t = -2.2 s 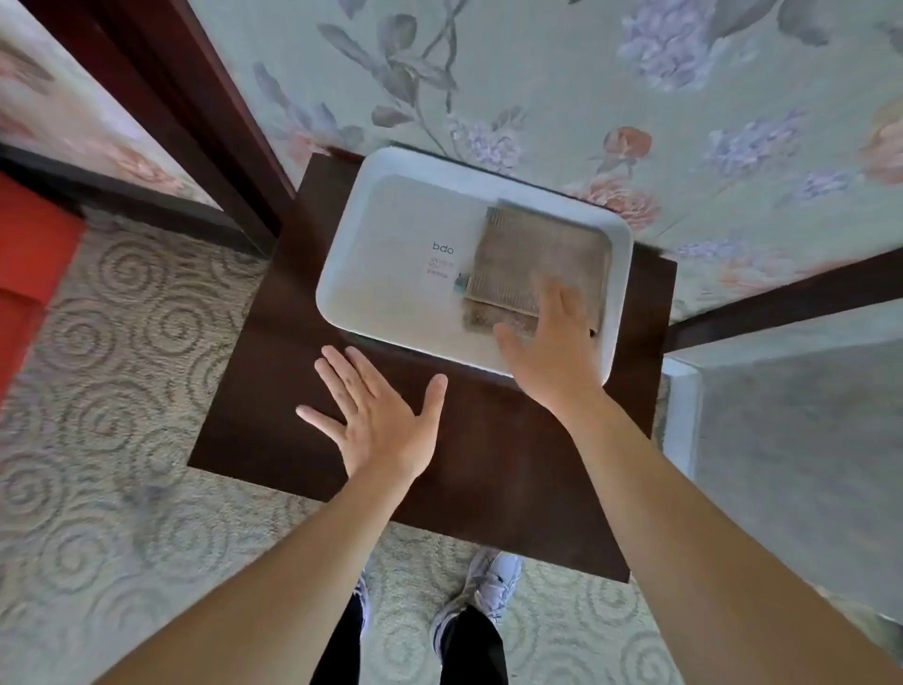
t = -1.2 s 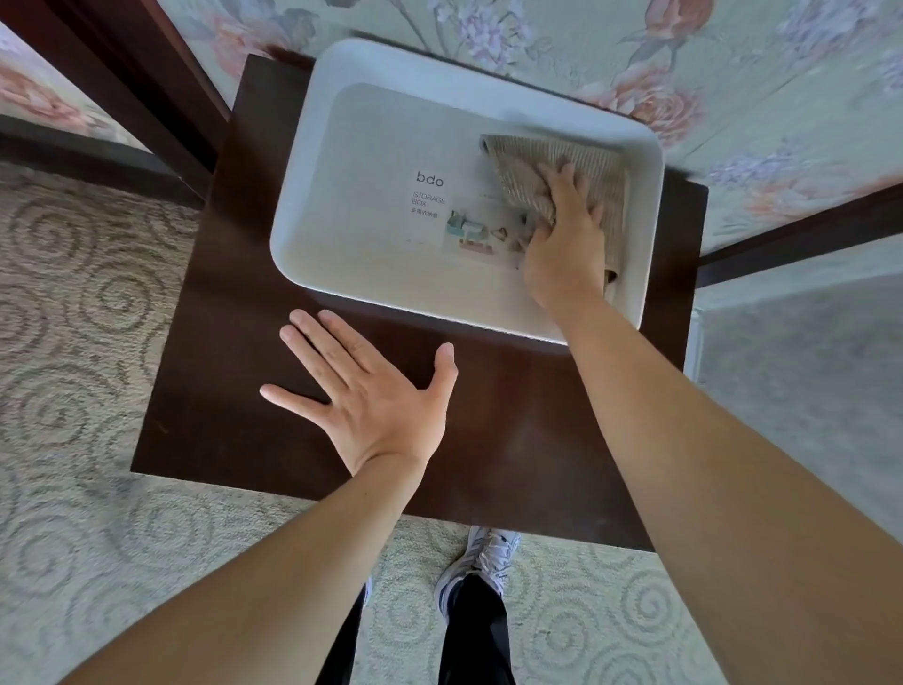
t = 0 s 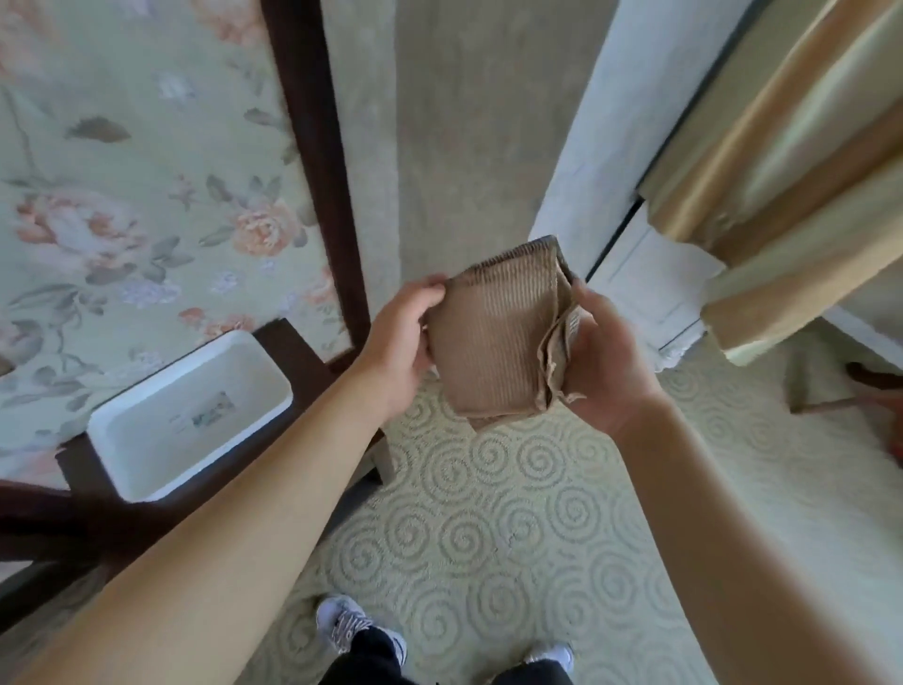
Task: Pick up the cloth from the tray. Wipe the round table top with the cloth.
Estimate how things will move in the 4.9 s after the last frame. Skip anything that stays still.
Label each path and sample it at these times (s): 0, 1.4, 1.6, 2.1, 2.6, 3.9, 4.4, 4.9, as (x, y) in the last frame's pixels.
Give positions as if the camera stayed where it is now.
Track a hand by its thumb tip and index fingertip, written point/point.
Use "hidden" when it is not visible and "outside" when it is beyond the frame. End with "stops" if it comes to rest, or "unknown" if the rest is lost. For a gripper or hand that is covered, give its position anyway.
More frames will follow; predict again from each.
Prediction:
brown folded cloth: (501, 335) outside outside outside outside outside outside outside
left hand: (440, 291)/(460, 283) outside outside outside outside outside outside outside
right hand: (565, 284)/(514, 295) outside outside outside outside outside outside outside

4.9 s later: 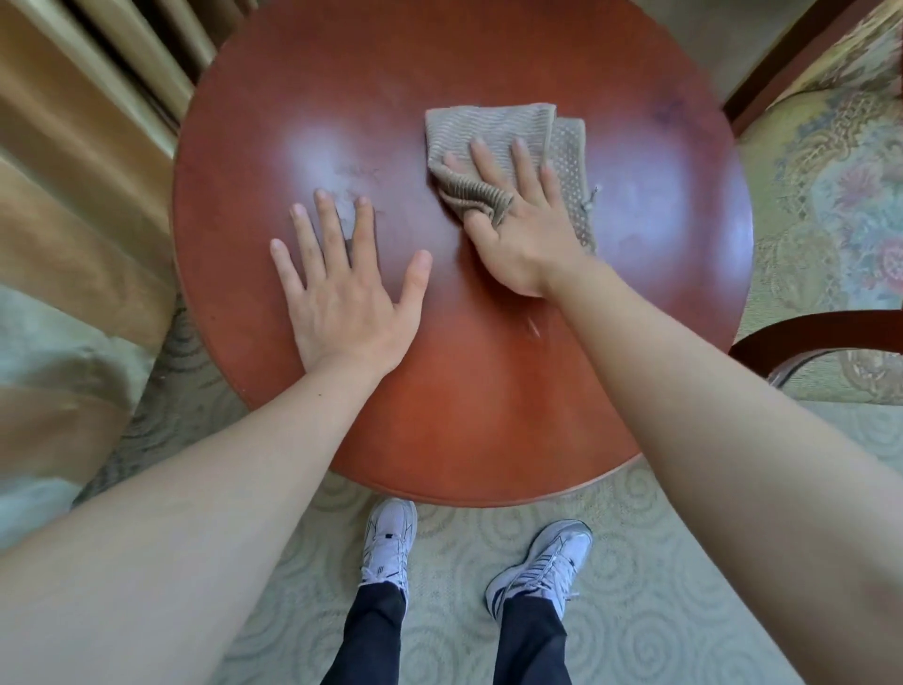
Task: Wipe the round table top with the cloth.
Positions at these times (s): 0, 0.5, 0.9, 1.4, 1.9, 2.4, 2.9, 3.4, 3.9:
brown folded cloth: (508, 164) (522, 325) (514, 238) (490, 105) (558, 186) (610, 151) (530, 77) (525, 282) (505, 77)
right hand: (472, 210)/(454, 153) (477, 378)/(462, 309) (471, 286)/(455, 220) (446, 148)/(440, 95) (503, 231)/(503, 162) (524, 174)/(571, 118) (456, 85)/(495, 46) (456, 322)/(465, 258) (440, 112)/(458, 53)

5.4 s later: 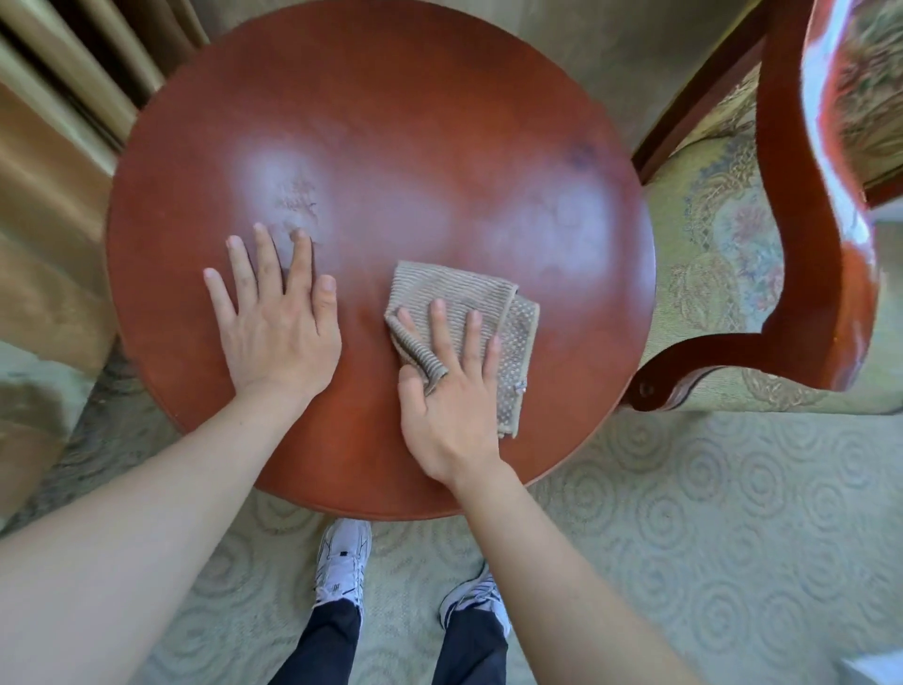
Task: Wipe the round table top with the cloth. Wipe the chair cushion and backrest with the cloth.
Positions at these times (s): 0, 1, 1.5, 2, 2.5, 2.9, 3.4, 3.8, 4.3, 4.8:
brown folded cloth: (463, 336) outside outside outside outside (881, 251) (823, 255) outside (880, 272) (812, 257)
left hand: (323, 277)/(293, 236) outside outside/(880, 305) (798, 295)/(757, 255) (769, 295)/(742, 258) (790, 297)/(754, 258) (812, 306)/(761, 255) (811, 304)/(755, 252) (811, 305)/(752, 253) (790, 295)/(754, 253)
right hand: (411, 364)/(410, 304) outside outside outside outside (897, 250)/(847, 267) (822, 257)/(793, 261) outside (861, 253)/(831, 241) (786, 270)/(787, 235)

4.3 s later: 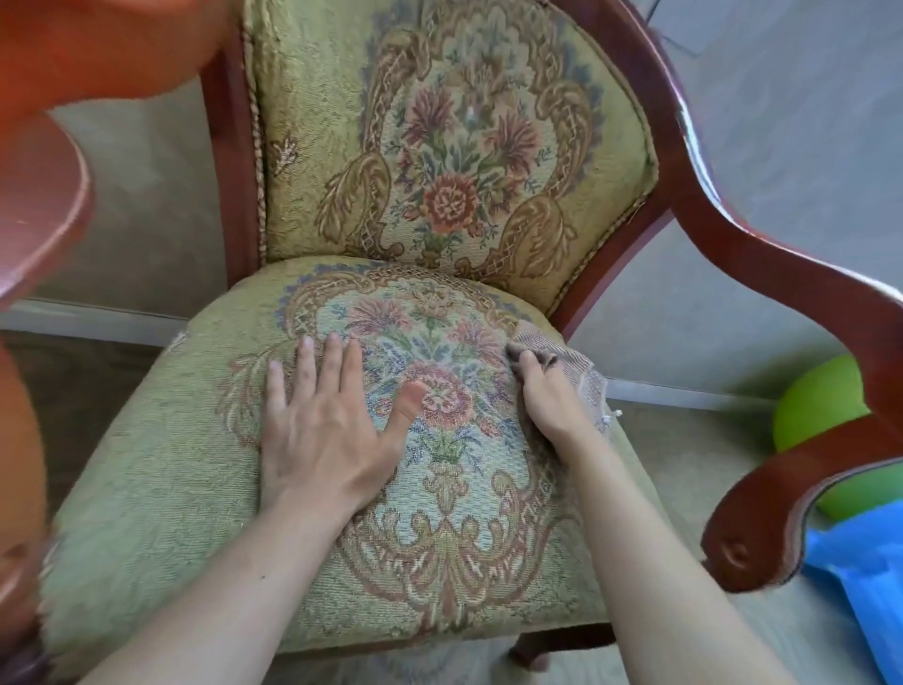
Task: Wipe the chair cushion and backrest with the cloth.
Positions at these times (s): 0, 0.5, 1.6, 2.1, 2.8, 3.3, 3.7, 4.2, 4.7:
brown folded cloth: (562, 374) (454, 347) (416, 351) (426, 328) (511, 242) (461, 374) (570, 334) (473, 337) (475, 407)
left hand: (416, 384)/(348, 331) (384, 374)/(352, 332) (373, 370)/(337, 325) (376, 366)/(336, 325) (374, 366)/(334, 324) (371, 367)/(336, 327) (377, 365)/(336, 325) (386, 365)/(333, 324) (371, 367)/(329, 329)
right hand: (524, 348)/(500, 346) (415, 360)/(421, 326) (408, 376)/(388, 342) (419, 344)/(417, 301) (469, 249)/(470, 258) (412, 392)/(393, 378) (640, 264)/(594, 278) (412, 330)/(404, 313) (479, 410)/(453, 412)

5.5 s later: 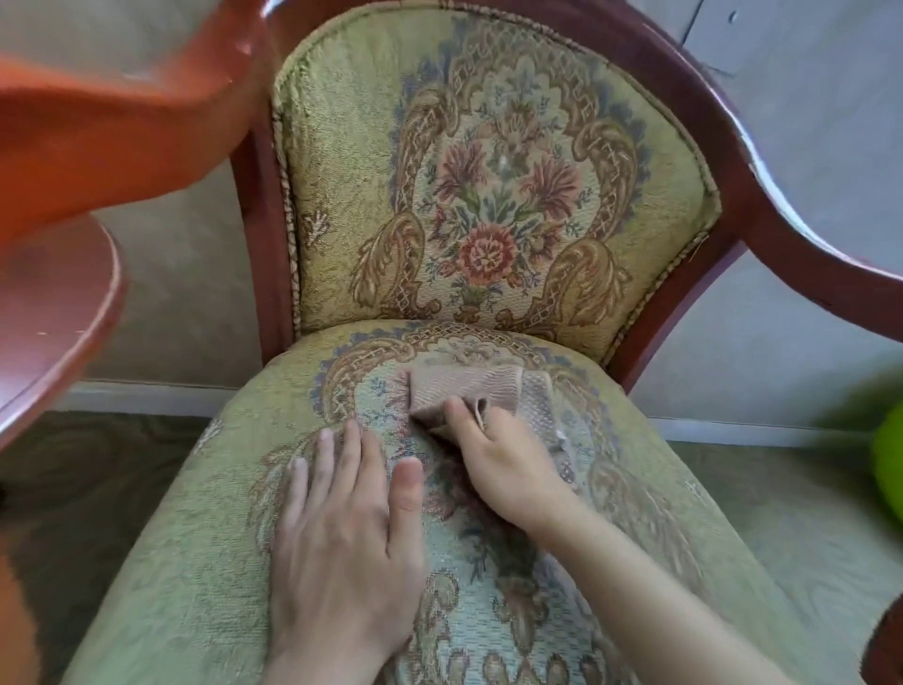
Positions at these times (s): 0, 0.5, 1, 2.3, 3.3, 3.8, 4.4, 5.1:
brown folded cloth: (483, 407) (605, 310) (658, 122) (632, 170) (470, 239) (637, 136) (484, 220) (517, 192)
left hand: (403, 469)/(367, 403) (495, 239)/(445, 195) (438, 183)/(427, 105) (441, 218)/(436, 110) (431, 223)/(430, 125) (425, 232)/(436, 131) (423, 232)/(439, 140) (429, 222)/(442, 136)
right hand: (445, 396)/(451, 451) (685, 282)/(618, 271) (724, 100)/(675, 89) (735, 130)/(667, 112) (487, 212)/(449, 212) (642, 77)/(593, 95) (468, 201)/(449, 200) (478, 169)/(492, 145)

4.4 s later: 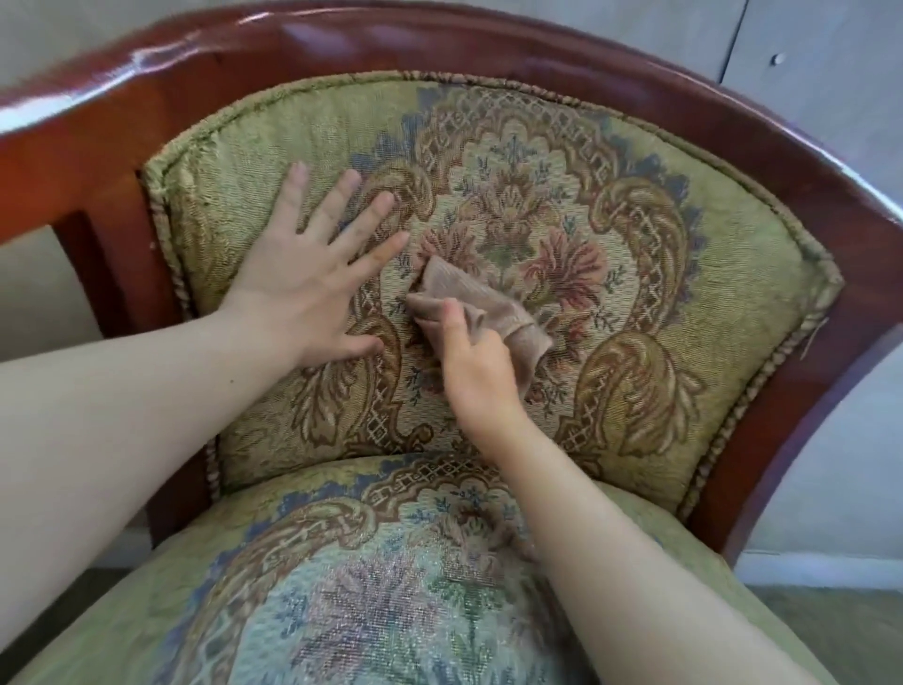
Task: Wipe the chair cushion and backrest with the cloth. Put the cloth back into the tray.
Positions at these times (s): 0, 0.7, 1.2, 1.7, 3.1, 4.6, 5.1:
brown folded cloth: (480, 319) (524, 279) (396, 399) (452, 298) hidden hidden hidden
left hand: (396, 340)/(411, 223) (401, 328)/(412, 218) (339, 339)/(359, 260) (353, 189)/(375, 181) unknown
right hand: (453, 296)/(432, 296) (467, 254)/(486, 225) (427, 331)/(378, 340) (553, 178)/(465, 242) unknown

